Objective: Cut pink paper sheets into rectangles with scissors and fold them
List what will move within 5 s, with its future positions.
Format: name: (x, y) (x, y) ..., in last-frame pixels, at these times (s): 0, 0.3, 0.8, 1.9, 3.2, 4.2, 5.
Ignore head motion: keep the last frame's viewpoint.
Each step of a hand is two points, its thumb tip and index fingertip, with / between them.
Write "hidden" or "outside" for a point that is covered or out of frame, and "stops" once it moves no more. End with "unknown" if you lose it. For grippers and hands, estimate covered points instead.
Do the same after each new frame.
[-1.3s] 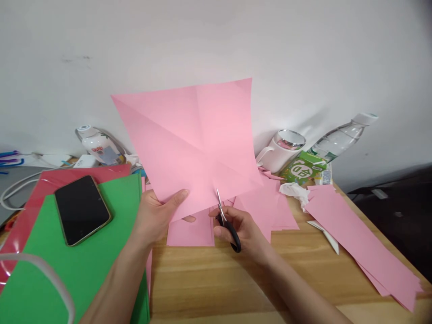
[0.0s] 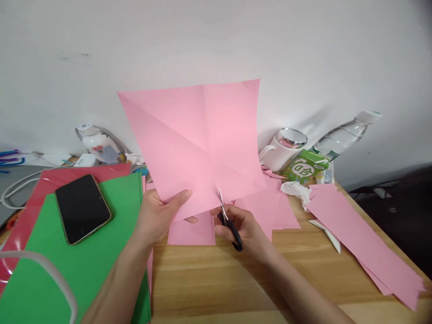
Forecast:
creased pink paper sheet: (201, 147) (201, 148) (207, 150) (206, 151) (214, 157) (211, 165) (213, 162)
left hand: (193, 193)/(193, 198) (193, 193)/(193, 198) (197, 197)/(196, 200) (198, 196)/(197, 199) (202, 200)/(200, 200) (191, 190)/(193, 187) (195, 198)/(195, 193)
right hand: (214, 228)/(213, 218) (213, 228)/(212, 219) (214, 231)/(220, 224) (214, 231)/(220, 223) (214, 229)/(223, 226) (214, 231)/(225, 233) (215, 227)/(213, 221)

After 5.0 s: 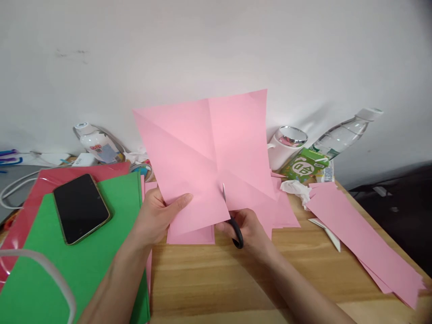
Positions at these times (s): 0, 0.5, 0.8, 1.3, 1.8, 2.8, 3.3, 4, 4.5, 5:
creased pink paper sheet: (212, 161) (211, 162) (211, 164) (212, 167) (214, 167) (214, 167) (200, 172) (188, 172) (201, 196) (212, 188)
black-handled scissors: (230, 216) (230, 216) (230, 216) (230, 213) (232, 212) (232, 213) (228, 215) (228, 226) (253, 190) (268, 186)
left hand: (193, 197)/(194, 193) (194, 197)/(194, 192) (193, 198)/(194, 194) (193, 198)/(194, 195) (195, 199)/(196, 194) (195, 200)/(195, 195) (189, 192)/(191, 189) (181, 190)/(183, 184) (187, 213)/(189, 205) unknown
right hand: (214, 226)/(212, 221) (213, 227)/(214, 225) (214, 229)/(221, 230) (216, 228)/(217, 222) (217, 222)/(227, 230) (220, 224)/(227, 232) (215, 223)/(223, 225) (215, 245)/(213, 229) (251, 196)/(247, 189) (247, 192)/(257, 182)

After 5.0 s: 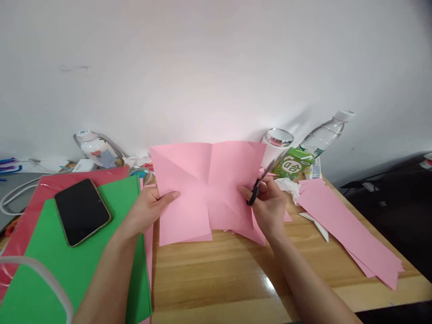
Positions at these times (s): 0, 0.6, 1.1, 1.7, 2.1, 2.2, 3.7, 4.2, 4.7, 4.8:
creased pink paper sheet: (208, 187) (194, 165) (205, 171) (208, 174) (209, 173) (209, 173) (208, 173) (209, 174) (210, 177) (210, 178)
black-handled scissors: (259, 183) (221, 213) (226, 211) (227, 209) (227, 208) (227, 208) (226, 206) (226, 205) (224, 202) (225, 202)
right hand: (240, 190)/(249, 180) (217, 235)/(210, 218) (217, 229)/(207, 207) (216, 227)/(210, 208) (216, 227)/(209, 208) (216, 226)/(209, 208) (214, 225)/(210, 208) stops

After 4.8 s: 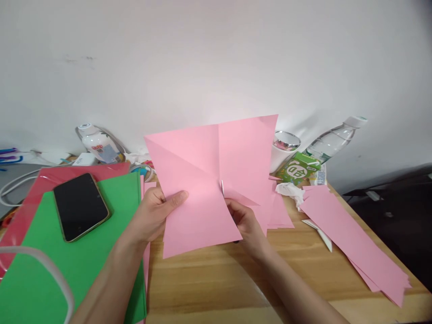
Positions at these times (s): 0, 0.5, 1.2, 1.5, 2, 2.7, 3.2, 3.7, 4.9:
creased pink paper sheet: (213, 179) (213, 179) (213, 179) (211, 184) (207, 187) (207, 187) (207, 187) (207, 188) (201, 189)
left hand: (191, 194)/(195, 195) (189, 195)/(194, 194) (191, 196)/(194, 198) (194, 198)/(197, 201) (194, 197)/(200, 201) (194, 196)/(199, 202) (196, 197)/(199, 203) (195, 197)/(198, 203) (191, 193)/(196, 194)

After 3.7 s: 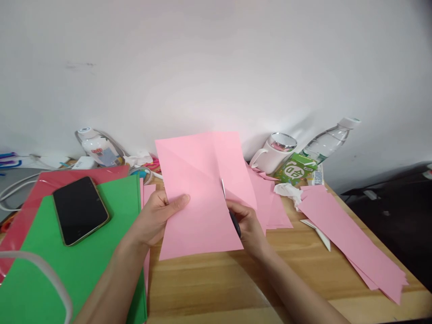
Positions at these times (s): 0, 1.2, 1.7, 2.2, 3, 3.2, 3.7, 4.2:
creased pink paper sheet: (206, 189) (200, 191) (181, 199) (181, 217) (210, 195) (211, 185) (202, 166) (177, 151)
black-handled scissors: (229, 209) hidden (244, 203) (250, 195) (261, 188) (260, 190) (266, 187) (216, 220)
left hand: (194, 198)/(197, 204) (190, 194)/(195, 196) unknown
right hand: (212, 225)/(211, 205) (212, 232)/(212, 219) (224, 210)/(227, 197) (233, 200)/(234, 192) (240, 192)/(245, 181) (238, 195)/(243, 182) (249, 185)/(254, 177) (205, 242)/(205, 223)

